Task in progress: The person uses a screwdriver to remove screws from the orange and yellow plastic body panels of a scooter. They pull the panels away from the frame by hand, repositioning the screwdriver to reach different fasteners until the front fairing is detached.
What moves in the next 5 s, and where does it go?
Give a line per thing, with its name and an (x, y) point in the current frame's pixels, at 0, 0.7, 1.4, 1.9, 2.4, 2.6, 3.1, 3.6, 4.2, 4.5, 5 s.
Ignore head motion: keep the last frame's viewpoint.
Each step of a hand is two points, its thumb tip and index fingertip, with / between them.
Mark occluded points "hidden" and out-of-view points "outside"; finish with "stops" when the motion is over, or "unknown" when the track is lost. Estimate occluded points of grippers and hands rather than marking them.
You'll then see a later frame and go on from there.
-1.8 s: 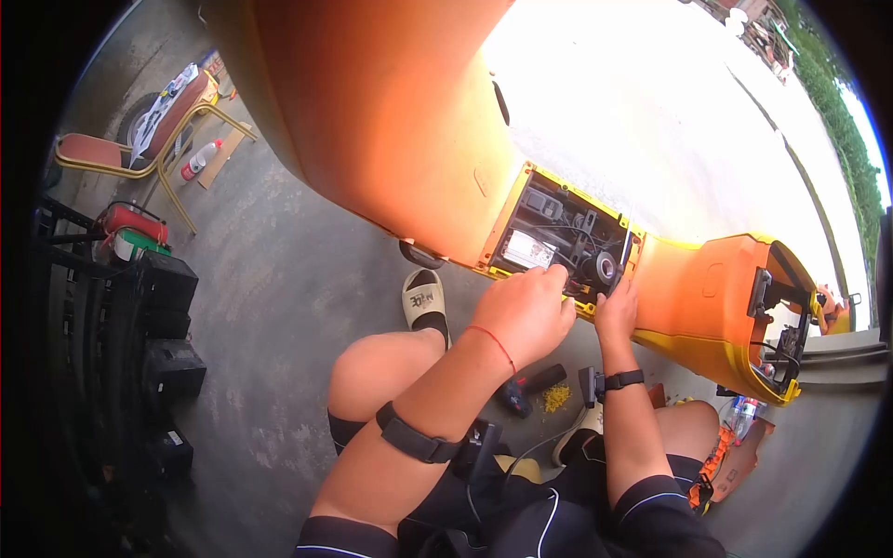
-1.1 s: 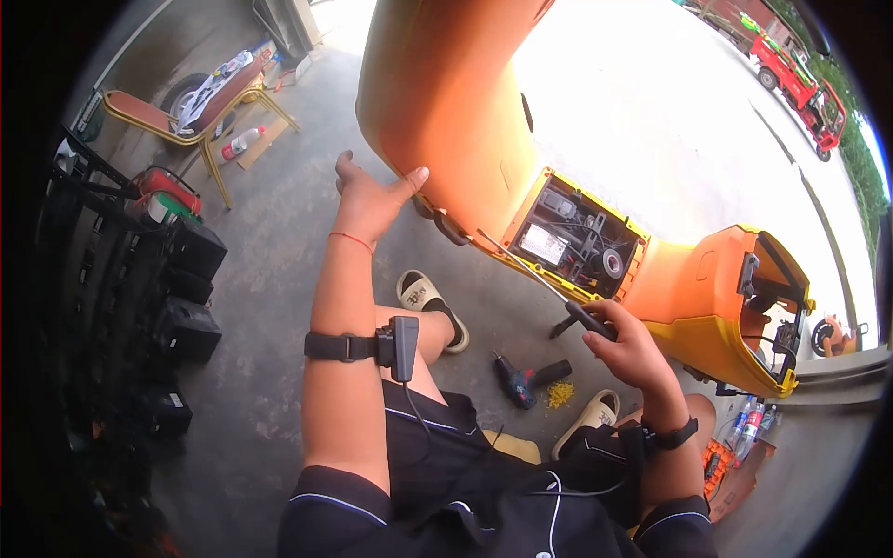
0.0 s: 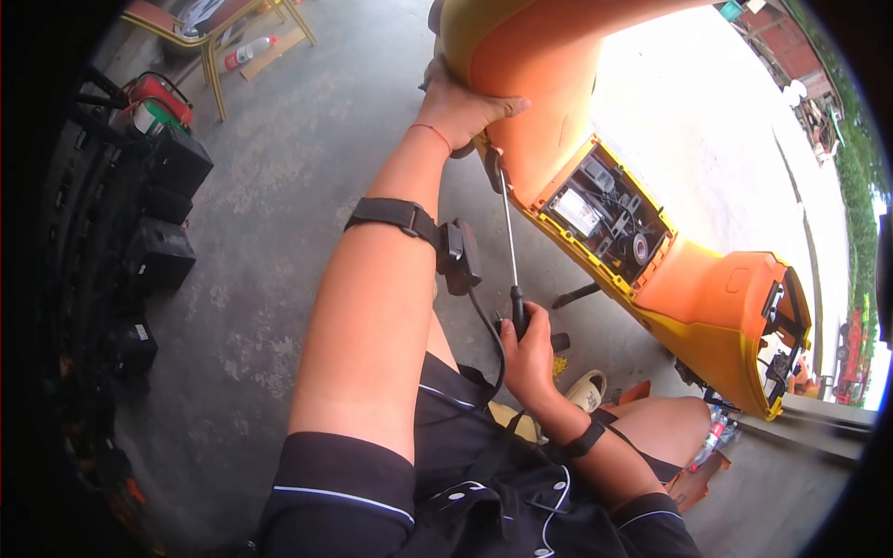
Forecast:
long black-handled screwdriver: (512, 258) (508, 254) (490, 254) (500, 256) (531, 257) (542, 251) (531, 232) (480, 241) (502, 233) (545, 221) (592, 188)
left hand: (526, 105)/(483, 58) (525, 103)/(470, 53) (529, 105)/(471, 58) (527, 105)/(476, 57) (525, 103)/(469, 55) (527, 106)/(474, 52) (525, 105)/(466, 54) (525, 105)/(477, 56) (523, 108)/(466, 48) (525, 106)/(475, 51) (525, 104)/(466, 51)
right hand: (507, 323)/(527, 306) (500, 321)/(520, 303) (463, 318)/(486, 291) (480, 322)/(505, 289) (537, 326)/(548, 295) (552, 331)/(563, 296) (543, 311)/(554, 274) (452, 344)/(486, 282) (500, 323)/(512, 270) (575, 293)/(575, 252) (661, 223)/(663, 206)

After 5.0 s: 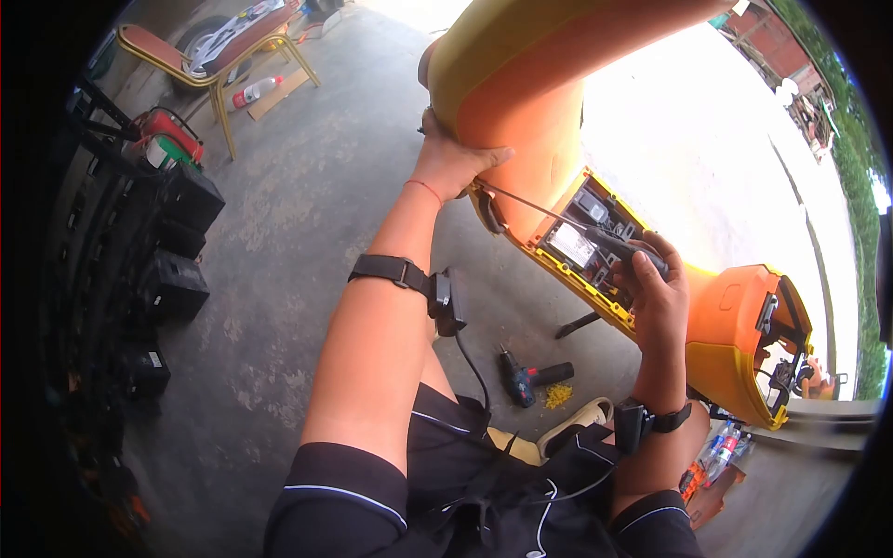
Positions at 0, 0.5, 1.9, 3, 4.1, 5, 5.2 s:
long black-handled screwdriver: (575, 226) (580, 240) (561, 303) (577, 308) (569, 277) (568, 295) (567, 301)
left hand: (509, 152)/(454, 103) (485, 137)/(460, 109) (481, 136)/(461, 121) (484, 192)/(482, 184) (482, 193)/(485, 193) (478, 195)/(486, 191) (460, 195)/(478, 187)
right hand: (640, 254)/(644, 236) (634, 276)/(629, 253) (591, 343)/(595, 333) (588, 353)/(586, 347) (595, 307)/(600, 294) (584, 324)/(588, 312) (578, 329)/(583, 318)

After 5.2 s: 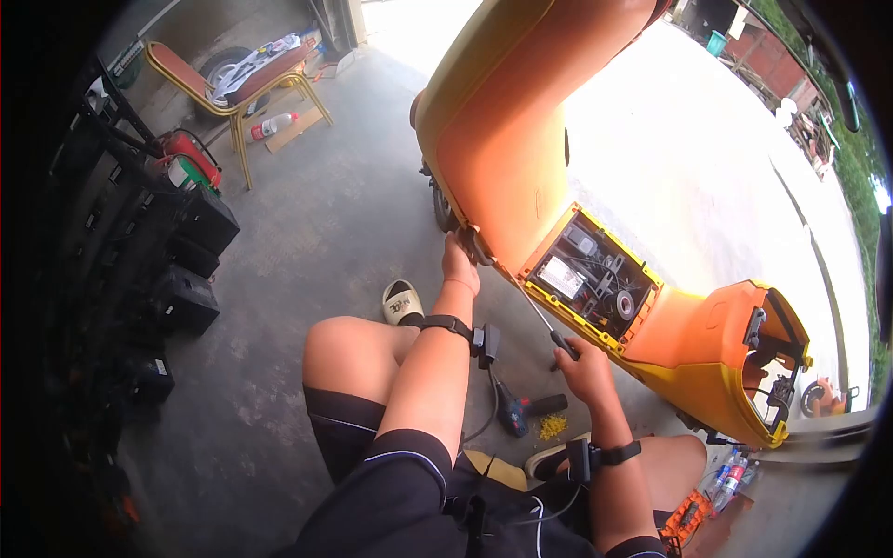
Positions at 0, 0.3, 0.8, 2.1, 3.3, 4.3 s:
long black-handled screwdriver: (548, 326) (547, 330) hidden (591, 245) hidden (504, 231)
left hand: (451, 230)/(468, 223) (458, 262)/(465, 258) (569, 329)/(584, 306) (456, 272)/(464, 273) (374, 235)/(394, 225) (472, 212)/(476, 209)
right hand: (559, 352)/(565, 343) (555, 353)/(564, 345) (568, 366)/(570, 364) (641, 227)/(658, 220) (512, 249)/(526, 241) (481, 240)/(516, 236)

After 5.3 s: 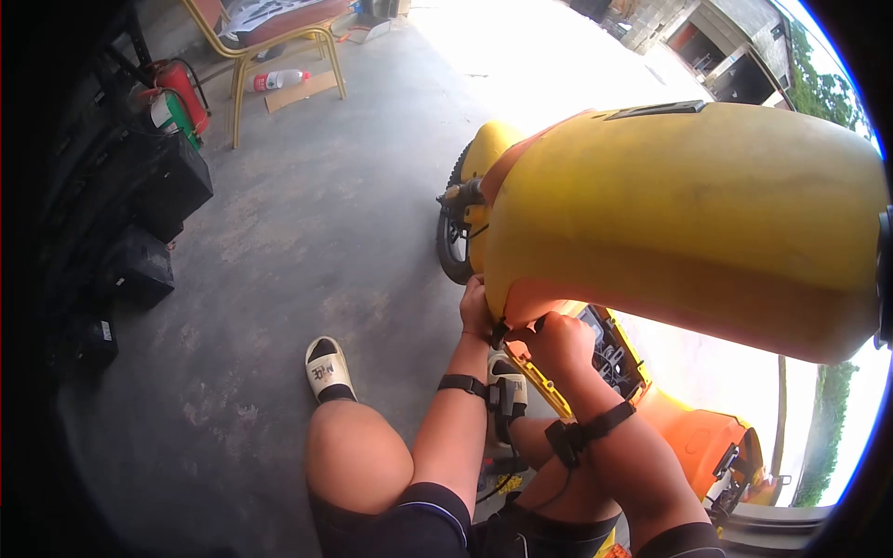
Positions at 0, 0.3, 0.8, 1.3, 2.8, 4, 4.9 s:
long black-handled screwdriver: (532, 328) (537, 337) (613, 362) (603, 446) (612, 418) (565, 451) hidden
left hand: (506, 295)/(506, 284) (488, 278)/(495, 271) (475, 306)/(484, 284) (527, 338)/(494, 286) (526, 338)/(491, 285) stops
right hand: (511, 335)/(544, 337) (529, 347)/(549, 339) (618, 364)/(626, 359) (647, 464)/(643, 456) (660, 438)/(665, 431) (576, 448)/(583, 445) (500, 341)/(544, 340)

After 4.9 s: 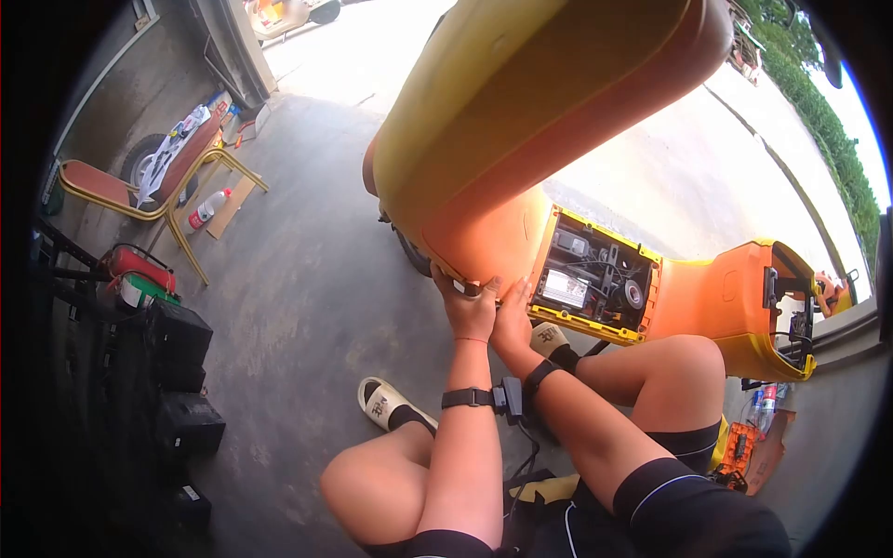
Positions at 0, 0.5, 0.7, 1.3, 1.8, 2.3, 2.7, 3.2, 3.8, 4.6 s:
left hand: (497, 279)/(439, 258) (495, 277)/(435, 251) (497, 277)/(441, 254) (499, 266)/(432, 237) (504, 261)/(429, 227) (499, 247)/(440, 213) (494, 237)/(438, 212) (507, 258)/(444, 213) (414, 279)/(426, 263) (479, 272)/(459, 260)
right hand: (491, 302)/(529, 278) (498, 301)/(519, 276) (494, 296)/(512, 276) (505, 260)/(523, 221) (481, 268)/(520, 186) (468, 275)/(526, 188) (462, 271)/(524, 191) (465, 268)/(515, 190) (498, 251)/(531, 187) (543, 226)/(528, 223)

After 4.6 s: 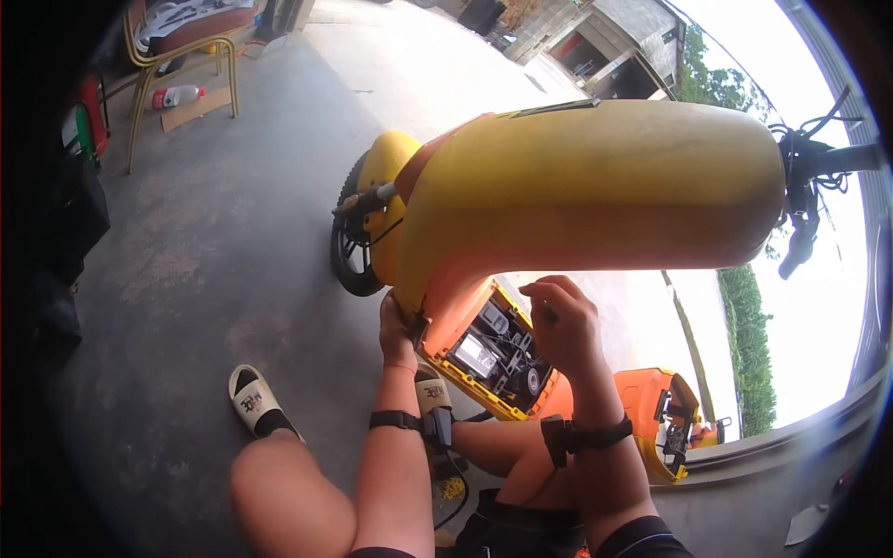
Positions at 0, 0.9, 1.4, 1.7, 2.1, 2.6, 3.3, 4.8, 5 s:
left hand: (427, 311)/(408, 291) (381, 269)/(406, 270) (385, 262)/(418, 260) (384, 260)/(405, 267) (380, 261)/(398, 270) (379, 259)/(398, 270) (386, 263)/(399, 274) (398, 247)/(404, 220) (401, 253)/(412, 225)
right hand: (540, 300)/(531, 292) (436, 326)/(454, 324) (441, 323)/(456, 322) (442, 324)/(460, 317) (441, 324)/(463, 315) (441, 321)/(462, 310) (440, 323)/(468, 318) (469, 314)/(533, 255) (448, 309)/(526, 257)

